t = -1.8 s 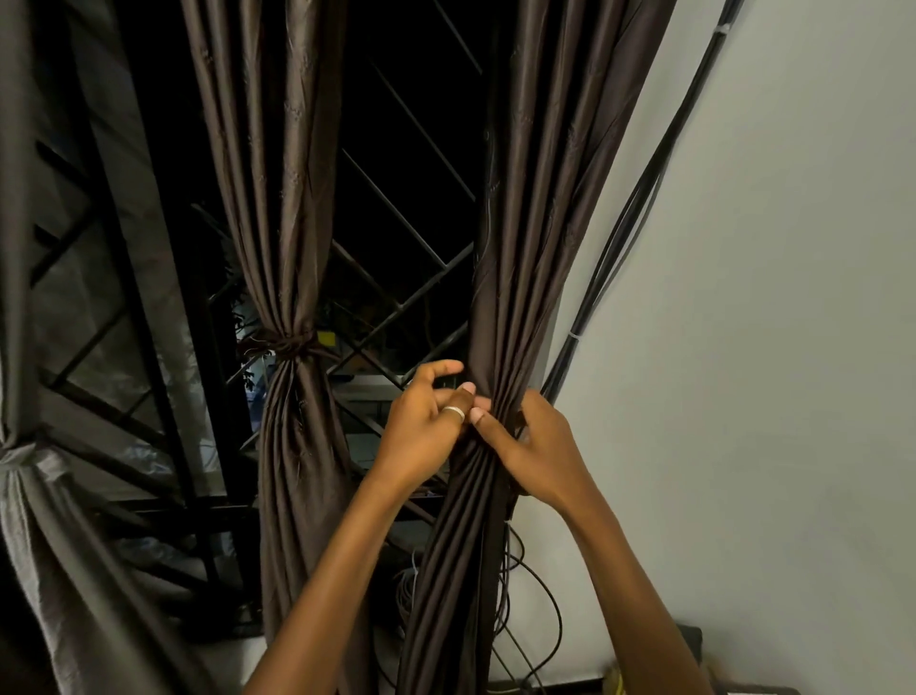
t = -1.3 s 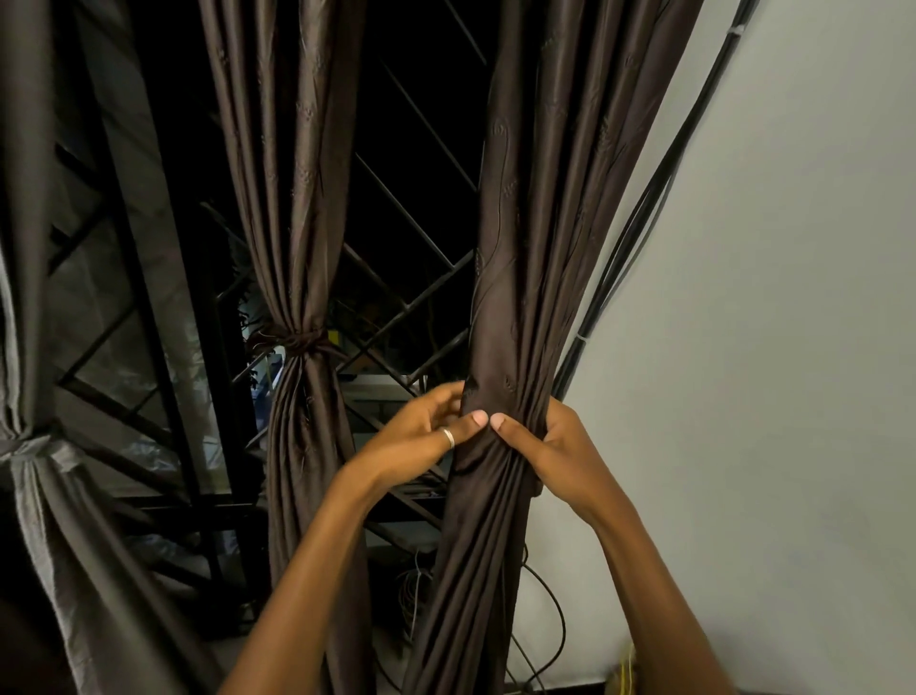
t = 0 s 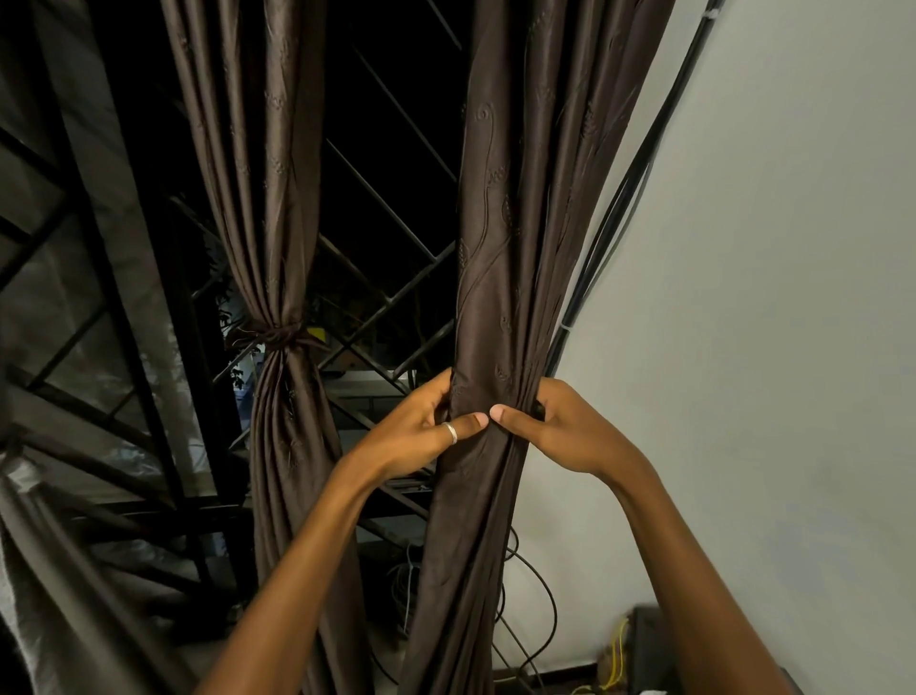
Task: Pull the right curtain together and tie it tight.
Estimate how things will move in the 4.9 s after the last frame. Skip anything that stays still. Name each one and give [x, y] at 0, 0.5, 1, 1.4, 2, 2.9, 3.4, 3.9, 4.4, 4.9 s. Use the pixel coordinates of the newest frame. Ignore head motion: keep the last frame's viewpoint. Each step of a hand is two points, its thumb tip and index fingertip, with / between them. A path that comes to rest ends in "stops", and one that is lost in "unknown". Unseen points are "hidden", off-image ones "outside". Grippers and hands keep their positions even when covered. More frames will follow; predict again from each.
brown fabric curtain tie: hidden [450, 389] [483, 416] [526, 420] [538, 422] [498, 393] [495, 405] [500, 404] [483, 398] [482, 402]
left hand: [482, 415]/[492, 373] [484, 400]/[456, 357] [510, 409]/[520, 395] [500, 385]/[504, 387] [513, 366]/[531, 397] [489, 381]/[500, 402] [486, 378]/[491, 394] [484, 405]/[496, 402] [467, 392]/[474, 386] [470, 389]/[479, 385]
right hand: [494, 405]/[488, 394] [494, 394]/[518, 399] [498, 401]/[514, 408] [521, 405]/[519, 398] [548, 409]/[553, 386] [437, 475]/[470, 417] [503, 436]/[492, 425] [520, 394]/[510, 390] [474, 420]/[479, 380] [475, 409]/[476, 397]

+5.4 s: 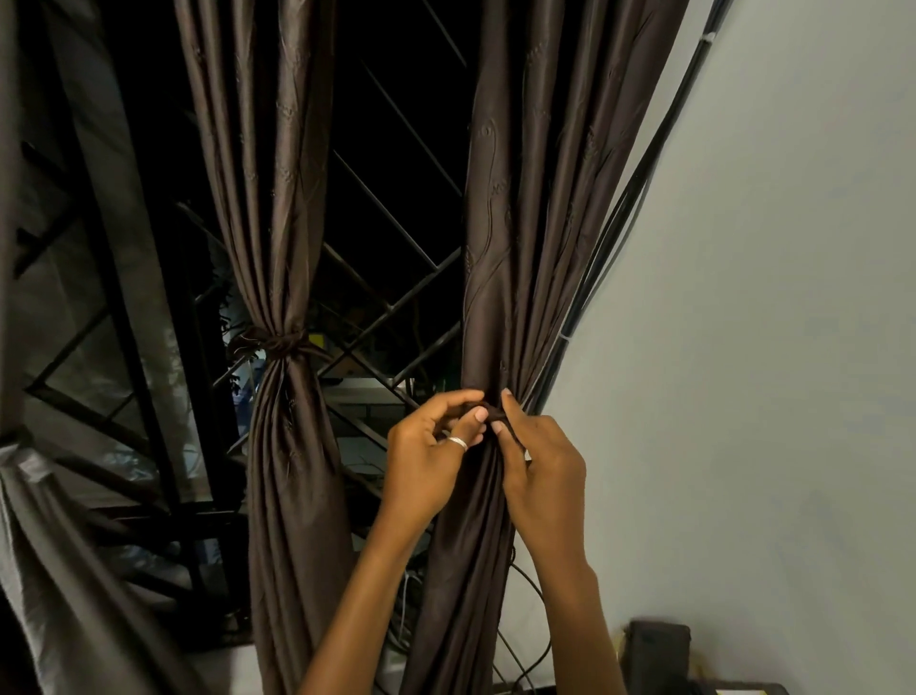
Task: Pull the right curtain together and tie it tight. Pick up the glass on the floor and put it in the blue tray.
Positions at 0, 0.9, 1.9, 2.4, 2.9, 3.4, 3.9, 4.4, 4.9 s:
dark brown curtain: [511, 332] [496, 333] [483, 333] outside stops
brown fabric curtain tie: [492, 411] [492, 405] [478, 407] [479, 386] [479, 386] hidden hidden hidden hidden
left hand: [476, 414]/[481, 396] [470, 409]/[470, 391] [432, 421]/[436, 403] [369, 475]/[377, 462] [241, 570]/[257, 557] [156, 672]/[173, 647] outside outside unknown
right hand: [501, 426]/[507, 386] [516, 409]/[519, 402] [525, 417]/[527, 410] [469, 472]/[466, 462] [327, 569]/[320, 563] [232, 649]/[218, 646] outside outside outside

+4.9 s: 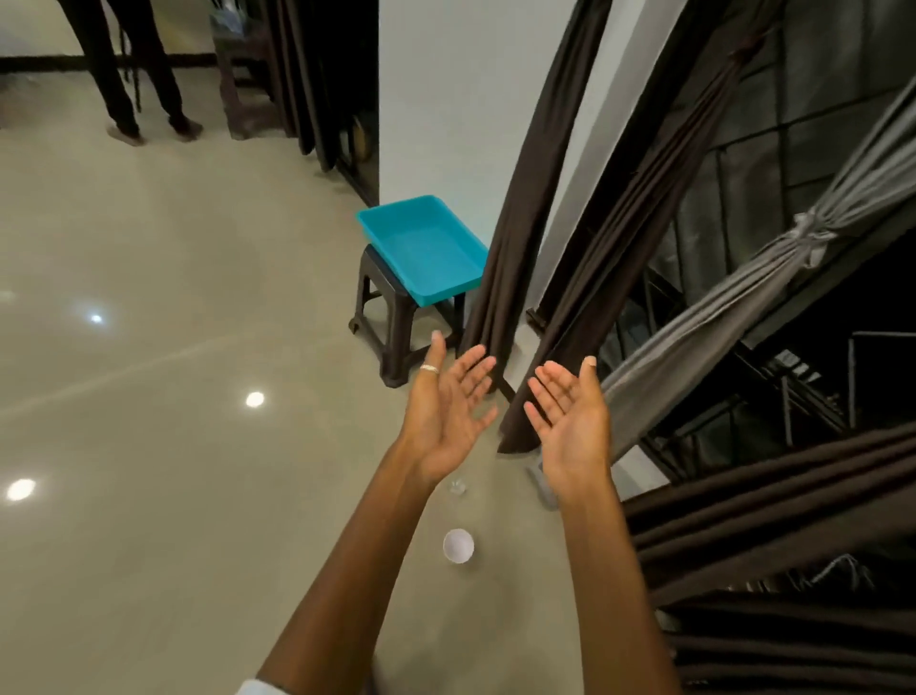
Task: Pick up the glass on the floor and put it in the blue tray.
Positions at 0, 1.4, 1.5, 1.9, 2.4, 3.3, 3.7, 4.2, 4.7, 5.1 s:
clear cut-pattern glass: [446, 440] [446, 440] [446, 440] [446, 440] [446, 440] [446, 440] [447, 441] [444, 439] [435, 430] [454, 374]
left hand: [446, 336]/[490, 350] [452, 323]/[456, 314] [450, 320]/[454, 313] [443, 317]/[436, 318] [436, 371]/[433, 368] [439, 425]/[436, 424] [452, 422]/[442, 426] [442, 431]/[444, 425] [427, 414]/[437, 412] [448, 353]/[458, 351]
right hand: [584, 360]/[543, 362] [521, 337]/[496, 350] [509, 334]/[489, 346] [460, 328]/[452, 336] [446, 378]/[451, 390] [447, 436]/[451, 440] [451, 440]/[457, 444] [449, 435]/[454, 437] [439, 426]/[444, 425] [457, 368]/[468, 370]

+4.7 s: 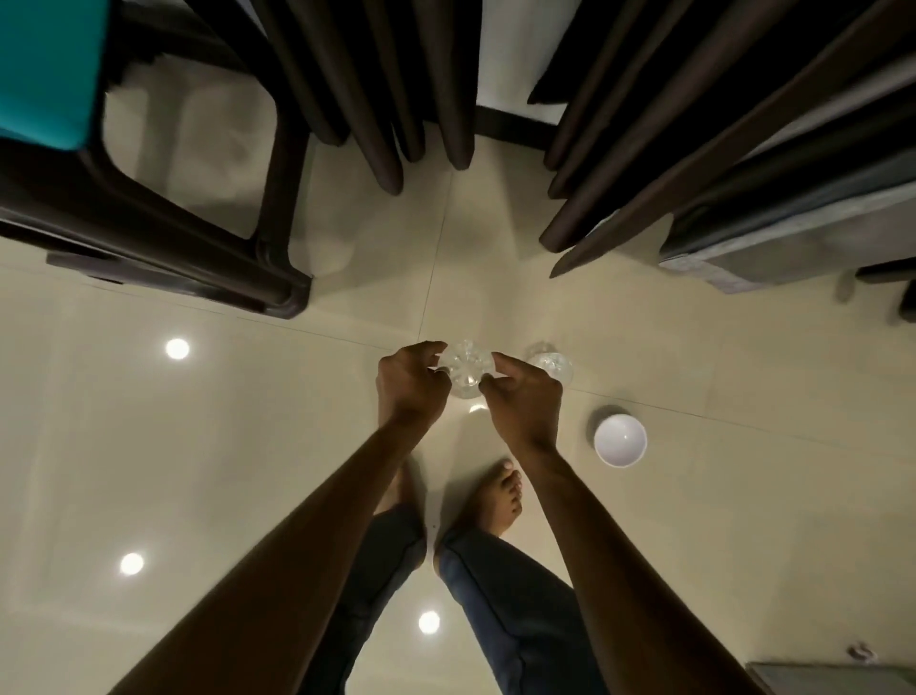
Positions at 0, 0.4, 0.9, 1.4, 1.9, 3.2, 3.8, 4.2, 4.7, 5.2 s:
clear cut-pattern glass: [467, 368] [490, 355] hidden hidden hidden hidden outside outside outside outside
left hand: [434, 373]/[445, 343] [421, 357]/[438, 279] unknown
right hand: [485, 379]/[485, 359] [519, 375]/[547, 317] unknown

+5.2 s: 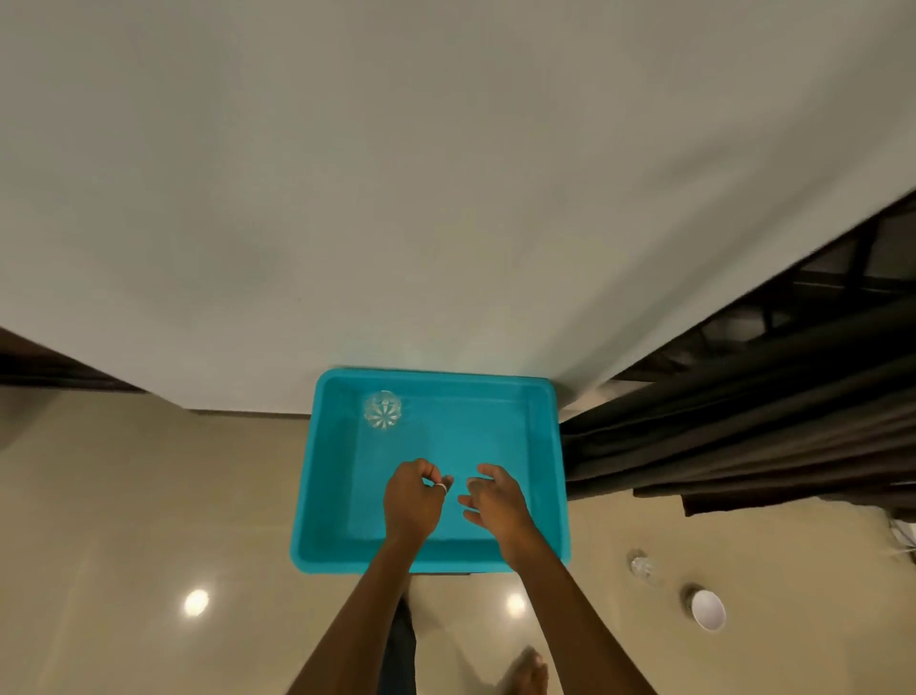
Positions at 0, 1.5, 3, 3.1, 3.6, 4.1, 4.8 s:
clear cut-pattern glass: [643, 567] [643, 567] [643, 567] [643, 567] [643, 567] [646, 568] [752, 614]
left hand: [447, 482]/[437, 485] [826, 626]/[799, 616] [753, 626]/[737, 622] [731, 616]/[715, 612] [664, 580]/[644, 572] [651, 577]/[642, 573] [753, 622]/[749, 611]
right hand: [473, 483]/[475, 469] [884, 693]/[868, 673] [786, 638]/[768, 629] [761, 628]/[746, 617] [691, 590]/[684, 582] [663, 580]/[657, 576] [780, 626]/[767, 613]

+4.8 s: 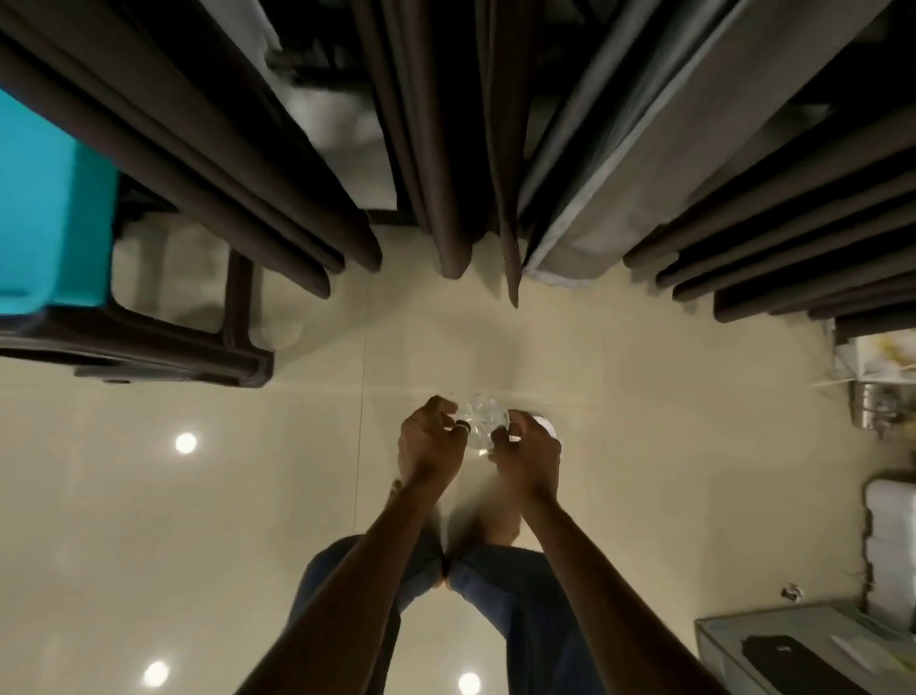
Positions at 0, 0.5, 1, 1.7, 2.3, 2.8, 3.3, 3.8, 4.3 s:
clear cut-pattern glass: [485, 420] [472, 465] [291, 591] outside outside outside outside outside outside
left hand: [461, 424]/[459, 411] [414, 497]/[438, 458] [170, 684]/[228, 611] outside outside outside outside outside outside
right hand: [502, 431]/[496, 417] [518, 495]/[497, 445] [380, 638]/[335, 551] outside outside outside outside outside outside

